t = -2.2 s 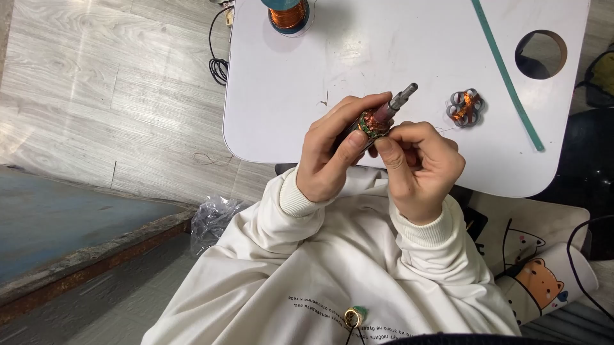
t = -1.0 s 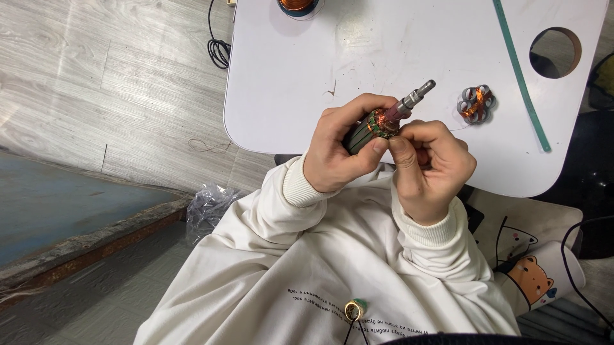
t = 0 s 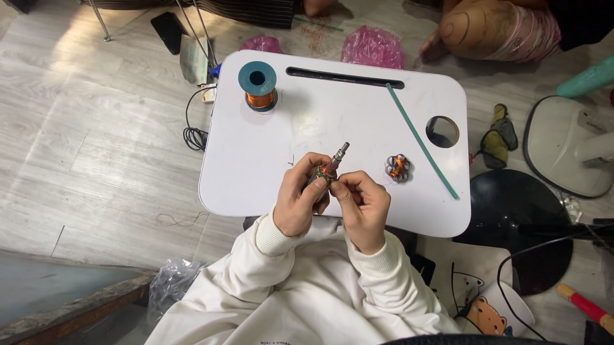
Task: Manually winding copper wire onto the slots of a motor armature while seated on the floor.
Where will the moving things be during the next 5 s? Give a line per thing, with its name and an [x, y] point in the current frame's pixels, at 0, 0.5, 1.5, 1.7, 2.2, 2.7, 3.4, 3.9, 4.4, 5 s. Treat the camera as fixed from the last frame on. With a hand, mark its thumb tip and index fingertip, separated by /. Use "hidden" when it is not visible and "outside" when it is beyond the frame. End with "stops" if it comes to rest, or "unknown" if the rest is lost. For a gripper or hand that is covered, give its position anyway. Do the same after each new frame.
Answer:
motor armature with copper windings: [327, 171] [333, 172] [328, 182] [326, 181] [328, 180] [322, 175] [325, 160] [331, 169] [336, 175] [338, 187]
left hand: [323, 178]/[334, 170] [327, 177]/[341, 162] [318, 188]/[336, 171] [324, 192]/[335, 172] [319, 192]/[341, 170] [330, 186]/[339, 167] [327, 168]/[334, 158] [322, 169]/[335, 170] [326, 175]/[340, 157] [326, 187]/[345, 176]
right hand: [333, 179]/[333, 190] [339, 180]/[342, 190] [343, 187]/[342, 197] [340, 187]/[340, 197] [343, 186]/[343, 194] [338, 182]/[334, 193] [331, 172]/[332, 177] [333, 176]/[332, 187] [342, 183]/[344, 193] [346, 196]/[350, 204]

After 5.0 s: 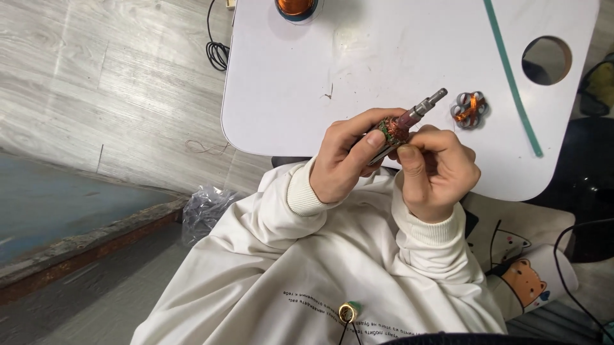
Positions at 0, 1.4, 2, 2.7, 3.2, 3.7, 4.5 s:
motor armature with copper windings: [396, 130] [396, 137] [398, 126] [391, 122] [372, 106] [361, 107] [339, 96]
thin copper wire strand: [405, 144] [406, 150] [406, 141] [399, 134] [384, 128] [380, 129] [369, 113]
left hand: [379, 131]/[407, 116] [394, 158]/[415, 134] [383, 130]/[409, 107] [394, 133]/[406, 93] [376, 114]/[384, 86] [359, 112]/[374, 87] [347, 98]/[352, 74]
right hand: [403, 142]/[405, 153] [406, 151]/[407, 161] [406, 140]/[404, 150] [397, 132]/[394, 145] [390, 132]/[387, 144] [394, 129]/[388, 144] [363, 125]/[377, 85]

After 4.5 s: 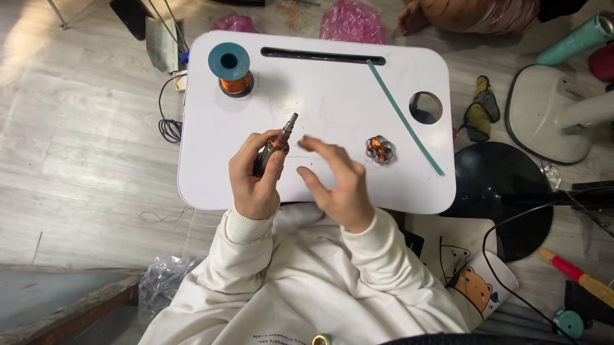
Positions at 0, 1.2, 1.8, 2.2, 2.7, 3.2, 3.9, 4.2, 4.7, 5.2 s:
motor armature with copper windings: [276, 147] [271, 151] [266, 149] [265, 146] [264, 151] [267, 154] [258, 151] [252, 154] [244, 156] [252, 151]
thin copper wire strand: [301, 157] [294, 167] [294, 163] [292, 165] [291, 171] [296, 171] [297, 170] [294, 173] [290, 172] [297, 174]
left hand: [282, 148]/[284, 130] [283, 155]/[282, 136] [274, 150]/[275, 135] [272, 148]/[274, 133] [268, 153]/[275, 140] [271, 157]/[274, 141] [258, 155]/[262, 138] [253, 159]/[256, 140] [243, 163]/[246, 142] [250, 154]/[257, 141]
right hand: [299, 166]/[303, 136] [304, 169]/[305, 173] [306, 169]/[307, 171] [305, 174]/[305, 175] [304, 177]/[305, 183] [313, 177]/[317, 183] [325, 178]/[329, 183] [327, 179]/[330, 183] [330, 175]/[333, 179] [330, 182]/[332, 185]

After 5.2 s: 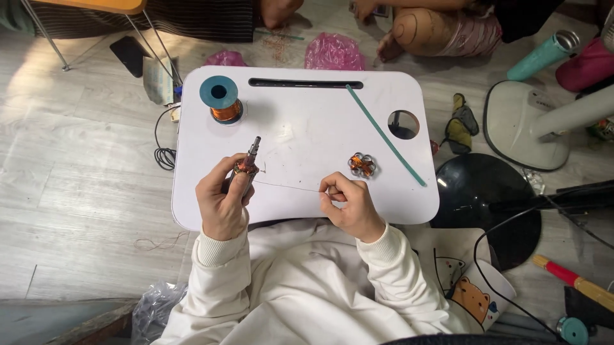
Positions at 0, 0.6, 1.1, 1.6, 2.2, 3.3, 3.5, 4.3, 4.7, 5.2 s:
motor armature with copper windings: [245, 167] [256, 171] [254, 170] [256, 172] [261, 174] [267, 172] [266, 172] [269, 179] [265, 180] [259, 178]
thin copper wire strand: [289, 187] [281, 184] [269, 184] [279, 181] [276, 184] [283, 185] [287, 184] [301, 186] stops
left hand: [243, 169]/[250, 157] [268, 176]/[263, 156] [266, 176]/[261, 158] [268, 178]/[263, 160] [271, 180]/[266, 162] [278, 180]/[272, 161] [276, 179]/[271, 159] [282, 187]/[276, 166] [277, 191]/[269, 170] [273, 184]/[266, 163]
right hand: [320, 193]/[322, 195] [273, 188]/[273, 165] [268, 187]/[270, 188] [285, 181]/[285, 180] [275, 189]/[277, 188] [291, 187]/[291, 191] [299, 185]/[298, 190] [315, 185]/[318, 189] [326, 190]/[326, 192] [334, 178]/[332, 189]

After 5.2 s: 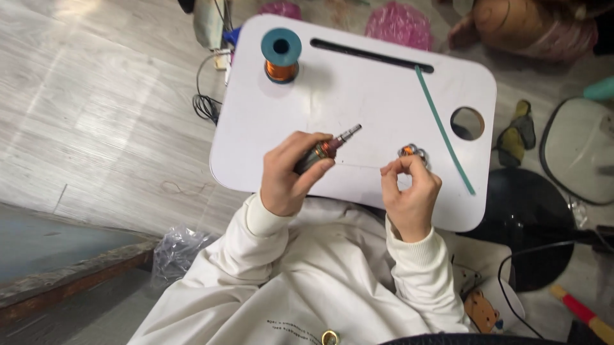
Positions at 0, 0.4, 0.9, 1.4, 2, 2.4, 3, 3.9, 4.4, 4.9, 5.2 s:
motor armature with copper windings: [324, 150] [321, 146] [300, 141] [272, 132] [260, 126] [252, 122] [259, 124] [249, 121] [232, 122] [219, 118] [217, 118]
thin copper wire strand: [359, 166] [355, 166] [345, 165] [329, 159] [322, 148] [320, 143] [323, 140] [322, 143] [315, 145] stops
left hand: [338, 161]/[335, 137] [334, 158]/[330, 133] [311, 154]/[305, 126] [280, 140]/[274, 115] [265, 131]/[261, 109] [256, 128]/[253, 107] [261, 127]/[260, 110] [257, 125]/[248, 107] [237, 124]/[233, 107] [222, 122]/[217, 105] [220, 122]/[215, 105]
right hand: [392, 166]/[389, 177] [397, 170]/[394, 179] [396, 172]/[394, 179] [395, 168]/[394, 175] [393, 157]/[394, 161] [395, 154]/[394, 158] [397, 151]/[399, 155] [406, 155]/[405, 156] [407, 162]/[407, 162] [407, 164]/[406, 164] [412, 161]/[414, 163]

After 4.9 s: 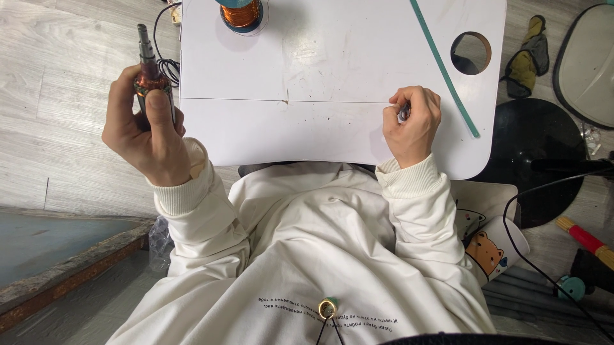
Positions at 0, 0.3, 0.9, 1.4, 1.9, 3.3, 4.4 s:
motor armature with copper windings: [153, 84] [151, 85] [120, 85] [110, 81] [112, 82] [110, 100] [163, 103]
thin copper wire strand: [285, 101] [284, 99] [272, 94] [267, 91] [274, 88] [161, 105] [206, 107]
left hand: [156, 89]/[147, 68] [154, 90]/[145, 67] [119, 86]/[113, 69] [110, 83]/[101, 64] [111, 86]/[108, 67] [131, 98]/[111, 75] [182, 109]/[175, 86]
right hand: [398, 108]/[396, 107] [402, 104]/[404, 105] [404, 97]/[404, 99] [401, 95]/[401, 96] [406, 91]/[405, 93] [175, 120]/[162, 87] [212, 110]/[209, 110]

